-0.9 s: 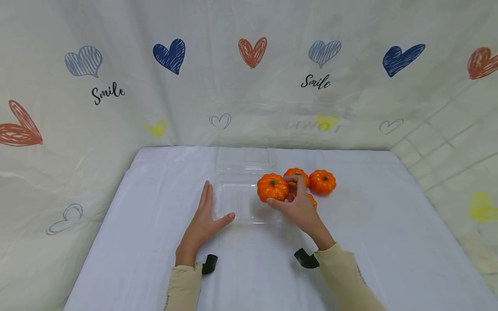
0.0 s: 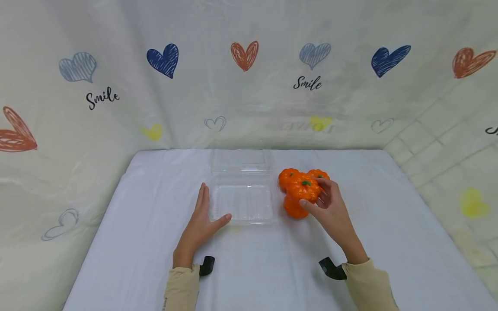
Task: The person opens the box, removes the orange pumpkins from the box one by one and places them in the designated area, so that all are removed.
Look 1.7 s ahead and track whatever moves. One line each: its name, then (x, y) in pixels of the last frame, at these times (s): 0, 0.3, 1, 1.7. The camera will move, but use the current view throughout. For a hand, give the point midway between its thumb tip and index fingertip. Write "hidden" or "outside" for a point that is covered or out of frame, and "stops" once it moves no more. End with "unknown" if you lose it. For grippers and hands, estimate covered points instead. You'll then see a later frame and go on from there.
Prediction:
small orange pumpkin: (303, 189) (314, 190) (330, 200) (326, 207)
right hand: (317, 190) (328, 192) (344, 201) (339, 208)

